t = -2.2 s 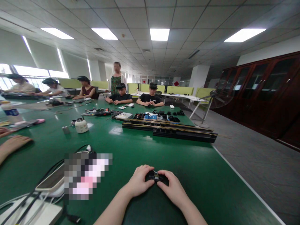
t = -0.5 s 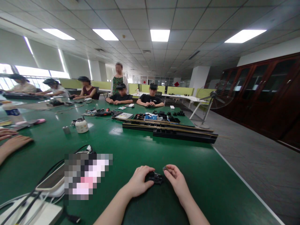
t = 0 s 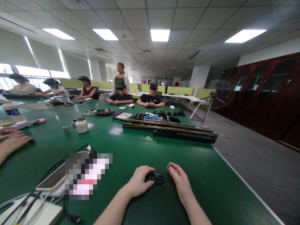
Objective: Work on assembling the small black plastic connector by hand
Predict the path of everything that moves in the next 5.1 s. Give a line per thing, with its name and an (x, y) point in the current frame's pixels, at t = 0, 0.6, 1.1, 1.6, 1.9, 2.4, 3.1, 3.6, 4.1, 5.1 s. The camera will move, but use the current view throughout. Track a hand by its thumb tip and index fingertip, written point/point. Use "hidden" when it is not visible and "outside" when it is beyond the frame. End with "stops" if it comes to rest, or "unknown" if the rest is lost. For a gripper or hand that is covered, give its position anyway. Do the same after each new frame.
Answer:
small metal-tipped connector: (169, 166) (171, 164) (171, 164) (169, 165) (164, 169) (157, 179) (157, 177) stops
right hand: (170, 167)/(169, 163) (173, 165)/(172, 163) (172, 165)/(172, 163) (170, 166)/(170, 163) (163, 172)/(163, 168) (159, 183)/(155, 178) (160, 184)/(157, 172) (161, 184)/(157, 173) (160, 182)/(157, 173) (160, 180)/(157, 172)

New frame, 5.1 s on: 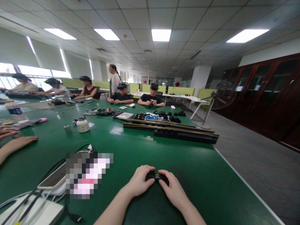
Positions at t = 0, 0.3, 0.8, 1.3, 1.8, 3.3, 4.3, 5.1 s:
small metal-tipped connector: (157, 176) (157, 175) (157, 176) (156, 177) (157, 181) (170, 165) (174, 163) (173, 163)
right hand: (161, 180)/(158, 172) (161, 180)/(158, 172) (161, 180)/(158, 172) (160, 180)/(158, 173) (158, 184)/(156, 179) (171, 167)/(171, 163) (176, 165)/(174, 163) (175, 165)/(174, 163)

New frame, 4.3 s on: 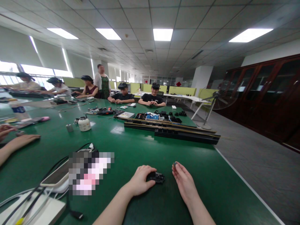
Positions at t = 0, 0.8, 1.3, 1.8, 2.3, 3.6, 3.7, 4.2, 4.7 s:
small metal-tipped connector: (174, 163) (174, 163) (171, 164) (168, 166) (161, 173) (159, 179) (159, 179) (158, 177) (158, 177)
right hand: (177, 164)/(175, 163) (175, 165)/(175, 163) (173, 167)/(172, 164) (169, 168)/(169, 165) (162, 175)/(162, 170) (160, 183)/(156, 178) (160, 185)/(157, 178) (162, 184)/(159, 172) (161, 182)/(159, 172)

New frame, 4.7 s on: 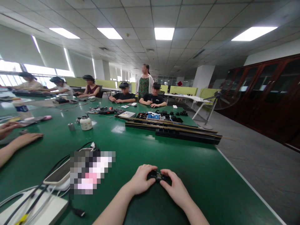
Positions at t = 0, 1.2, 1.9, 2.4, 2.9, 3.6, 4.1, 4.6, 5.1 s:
small metal-tipped connector: (159, 176) (158, 175) (158, 176) (159, 179) (159, 179) (163, 171) (168, 167) (170, 165) (172, 164)
right hand: (163, 182)/(160, 172) (162, 180)/(160, 172) (161, 182)/(159, 173) (160, 183)/(158, 177) (160, 183)/(158, 178) (163, 174)/(163, 170) (168, 169)/(168, 165) (172, 167)/(171, 163) (174, 166)/(174, 163)

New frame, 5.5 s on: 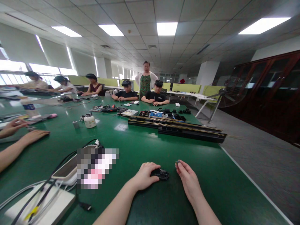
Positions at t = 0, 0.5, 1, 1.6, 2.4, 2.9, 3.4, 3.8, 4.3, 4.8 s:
small metal-tipped connector: (177, 162) (179, 161) (180, 161) (180, 161) (173, 163) (166, 168) (163, 174) stops
right hand: (178, 163)/(178, 161) (181, 162)/(181, 161) (182, 162)/(181, 161) (182, 162)/(182, 161) (174, 165)/(173, 162) (167, 170)/(166, 166) (163, 177)/(161, 172) (162, 179)/(160, 174) (163, 180)/(160, 175) (166, 180)/(163, 169)

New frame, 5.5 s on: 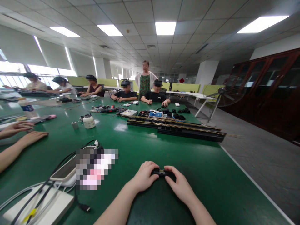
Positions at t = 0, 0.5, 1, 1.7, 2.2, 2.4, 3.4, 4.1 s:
small metal-tipped connector: (162, 172) (162, 172) (162, 174) (162, 174) (162, 175) (163, 178) (169, 168) (177, 163)
left hand: (157, 177)/(160, 169) (158, 176)/(161, 167) (157, 178)/(160, 168) (157, 179)/(160, 168) (157, 180)/(161, 169) (159, 183)/(161, 170) (158, 180)/(161, 169) (158, 180)/(161, 169)
right hand: (167, 177)/(164, 168) (167, 176)/(164, 169) (166, 178)/(163, 170) (166, 178)/(164, 169) (164, 179)/(162, 173) (164, 181)/(162, 177) (169, 170)/(168, 167) (178, 164)/(177, 161)

